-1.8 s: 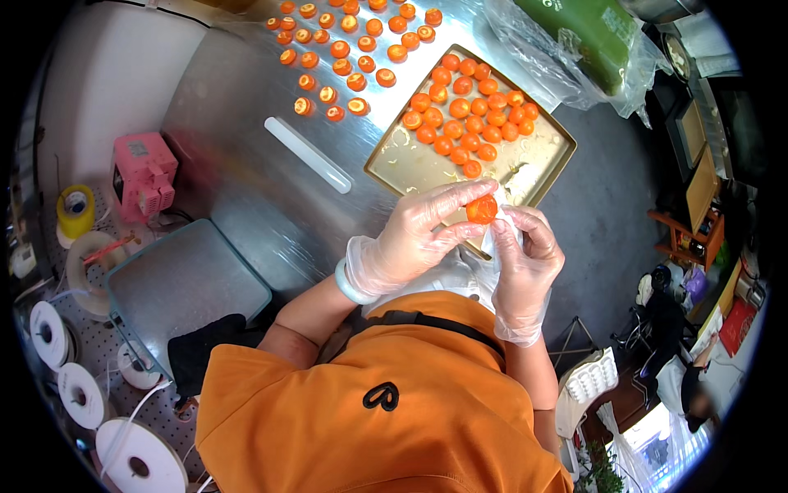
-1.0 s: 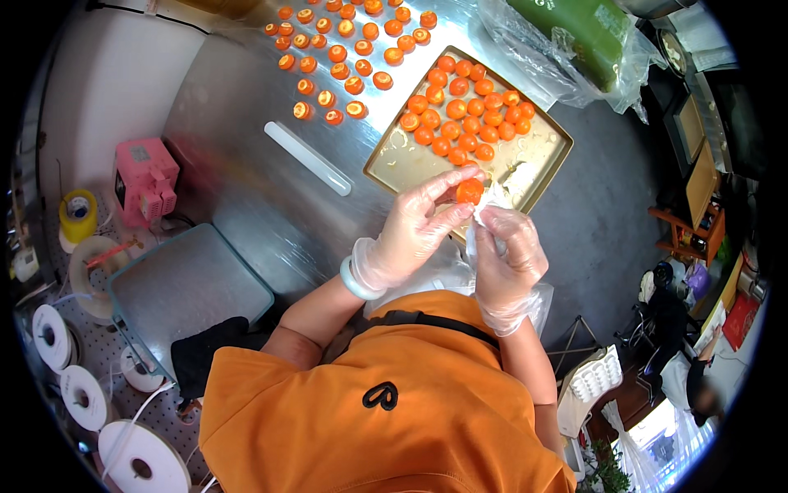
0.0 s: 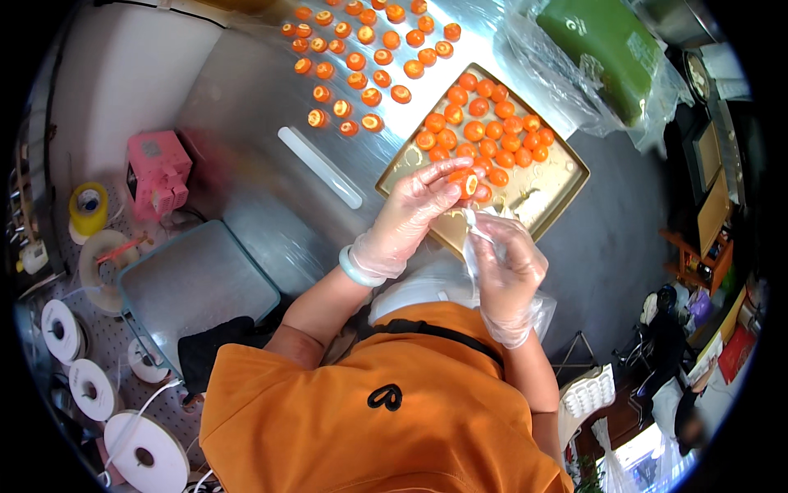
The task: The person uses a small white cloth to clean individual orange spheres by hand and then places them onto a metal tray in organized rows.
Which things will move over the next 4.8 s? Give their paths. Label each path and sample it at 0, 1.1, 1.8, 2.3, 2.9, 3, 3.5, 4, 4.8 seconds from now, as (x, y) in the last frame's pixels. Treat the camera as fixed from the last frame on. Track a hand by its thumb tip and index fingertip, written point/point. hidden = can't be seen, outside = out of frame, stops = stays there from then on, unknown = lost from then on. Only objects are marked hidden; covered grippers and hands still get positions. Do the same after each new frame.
orange sphere: (464, 184) (367, 9) hidden hidden hidden hidden hidden hidden hidden
orange sphere: (481, 194) (481, 194) (481, 194) (481, 194) hidden hidden hidden hidden (522, 242)
left hand: (457, 184)/(468, 162) (372, 10)/outside outside (478, 204)/(483, 182) (480, 192)/(487, 185) (476, 194)/(485, 184) (472, 195)/(481, 186) (470, 196)/(481, 186) (525, 265)/(538, 229)
right hand: (477, 237)/(484, 225) (525, 239)/(527, 233) (548, 267)/(550, 264) (537, 266)/(540, 266) (559, 283)/(563, 282) (562, 282)/(565, 282) (567, 285)/(570, 284) (568, 286)/(571, 286) (533, 258)/(546, 251)

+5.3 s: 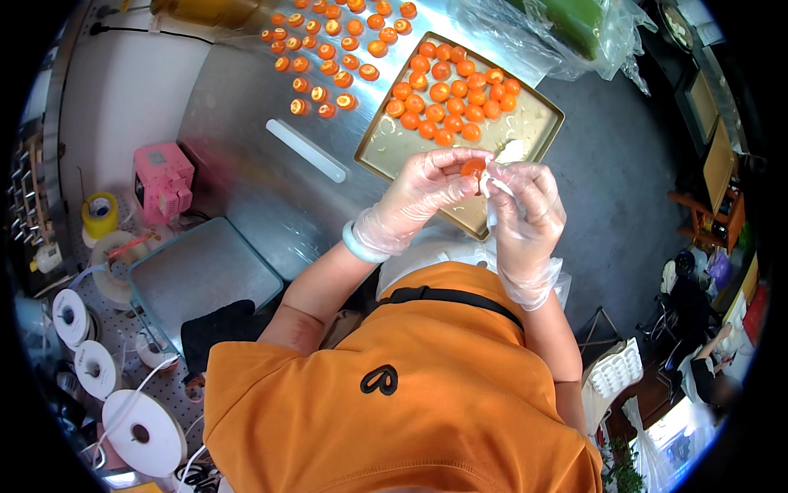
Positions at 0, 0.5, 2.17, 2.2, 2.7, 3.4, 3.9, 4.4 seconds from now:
orange sphere: (474, 171) (464, 182) (284, 4) (287, 2) (287, 1) hidden hidden hidden
left hand: (473, 182)/(487, 155) (456, 186)/(476, 167) (291, 3)/(284, 1) (294, 3)/(287, 1) outside (389, 203)/(454, 159) (461, 228)/(479, 201) (473, 144)/(474, 126)
right hand: (490, 183)/(496, 171) (498, 173)/(505, 167) (532, 192)/(527, 198) (533, 194)/(528, 198) (534, 170)/(528, 172) (491, 155)/(479, 161) (518, 199)/(508, 185) (538, 207)/(529, 192)

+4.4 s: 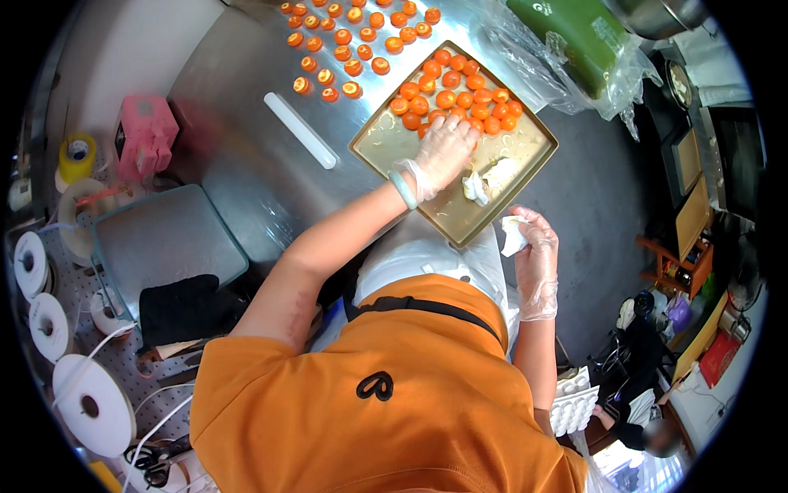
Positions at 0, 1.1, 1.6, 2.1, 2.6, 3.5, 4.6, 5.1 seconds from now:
orange sphere: (472, 143) (502, 162) (496, 183) (486, 194) (483, 195) (472, 193) (457, 181) (450, 177)
left hand: (467, 156)/(471, 138) (498, 156)/(504, 148) (495, 197)/(507, 179) (482, 197)/(495, 177) (477, 208)/(493, 177) (470, 201)/(485, 182) (459, 182)/(468, 170) (442, 173)/(452, 157)
right hand: (521, 225)/(515, 209) (539, 228)/(544, 204) (500, 209)/(511, 191) (518, 209)/(534, 198) (484, 198)/(498, 191) (502, 196)/(520, 193) (502, 191)/(513, 185) (480, 181)/(493, 175)

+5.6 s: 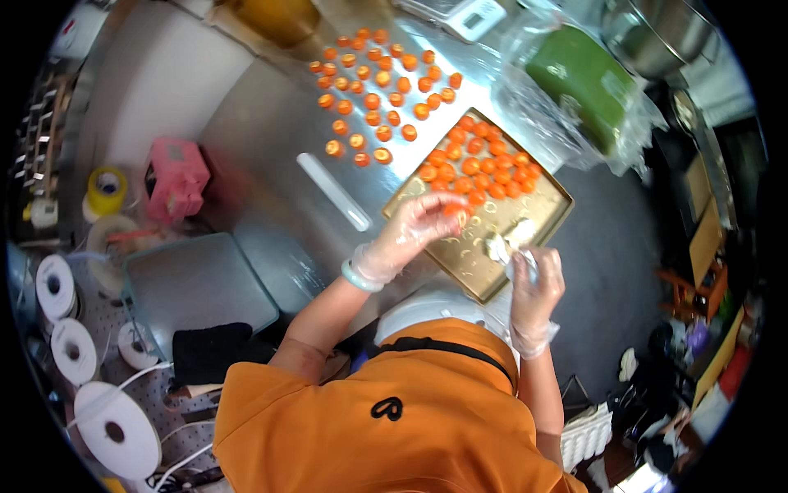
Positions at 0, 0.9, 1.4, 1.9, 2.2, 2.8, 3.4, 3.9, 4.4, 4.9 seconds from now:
orange sphere: (456, 216) (333, 32) (342, 32) hidden hidden hidden hidden hidden hidden hidden
orange sphere: hidden hidden hidden hidden hidden (520, 174) hidden hidden hidden (539, 171)
left hand: (458, 222)/(467, 205) (343, 35)/(337, 32) (348, 36)/(341, 28) (365, 35)/(358, 39) (380, 34)/(373, 29) (491, 239)/(496, 224) (528, 193)/(540, 180) (526, 192)/(526, 187) (527, 189)/(528, 182) (536, 167)/(538, 164)
right hand: (516, 257)/(524, 251) (515, 274)/(520, 272) (514, 266)/(518, 264) (517, 277)/(519, 276) (521, 280)/(524, 276) (524, 281)/(530, 273) (527, 284)/(532, 279) (533, 284)/(537, 280) (530, 283)/(535, 279) (544, 268)/(548, 266)

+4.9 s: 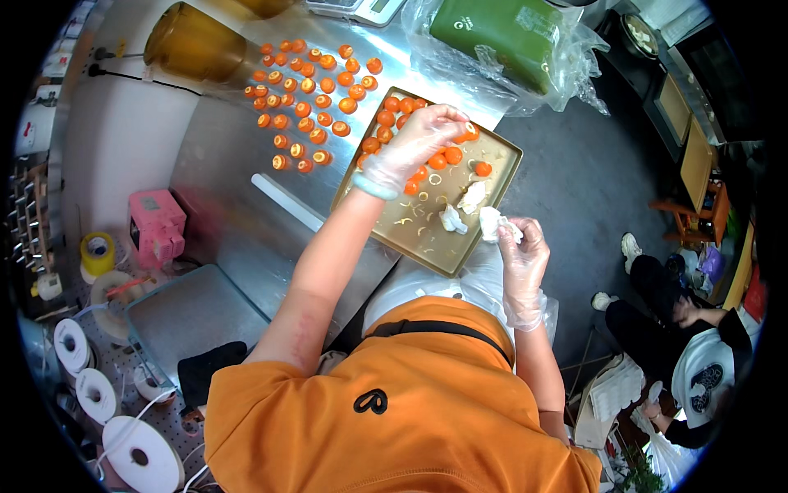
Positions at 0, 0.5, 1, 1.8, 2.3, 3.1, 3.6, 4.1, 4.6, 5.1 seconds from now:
orange sphere: (467, 131) (454, 180) (452, 196) (432, 197) (428, 191) (422, 199) (425, 200) (421, 202) (417, 198) (380, 178)
left hand: (463, 128)/(468, 124) (459, 193)/(470, 168) (453, 208)/(465, 180) (436, 208)/(446, 178) (432, 201)/(438, 171) (426, 201)/(438, 179) (425, 200)/(441, 184) (417, 191)/(440, 184) (402, 186)/(426, 180) (369, 172)/(385, 163)
right hand: (499, 229)/(503, 226) (467, 193)/(475, 177) (478, 193)/(486, 187) (469, 195)/(474, 182) (457, 212)/(454, 196) (445, 215)/(438, 191) (451, 216)/(437, 185) (446, 220)/(428, 183) (442, 215)/(426, 185) (460, 226)/(450, 206)

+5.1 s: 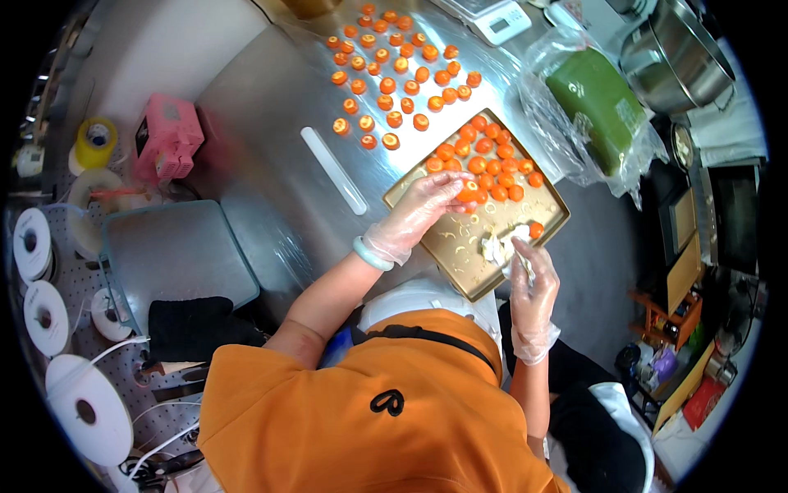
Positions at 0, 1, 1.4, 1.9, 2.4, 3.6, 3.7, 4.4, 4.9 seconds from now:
orange sphere: (467, 191) (341, 17) (346, 15) (342, 16) hidden hidden hidden hidden hidden
orange sphere: (534, 229) (534, 229) (534, 229) (534, 229) (534, 229) (544, 229) (546, 239) (535, 261) (535, 261)
left hand: (456, 181)/(471, 178) (341, 10)/(342, 14) (339, 7)/(343, 13) (339, 10)/(339, 13) (350, 8)/(346, 2) (541, 239)/(548, 228) (548, 255)/(555, 238) (534, 279)/(546, 264) (536, 260)/(545, 260)
right hand: (517, 262)/(517, 242) (518, 266)/(516, 247) (515, 262)/(513, 246) (514, 270)/(511, 252) (516, 277)/(517, 259) (526, 306)/(532, 297) (542, 284)/(552, 273) (536, 277)/(543, 267) (537, 286)/(544, 281)

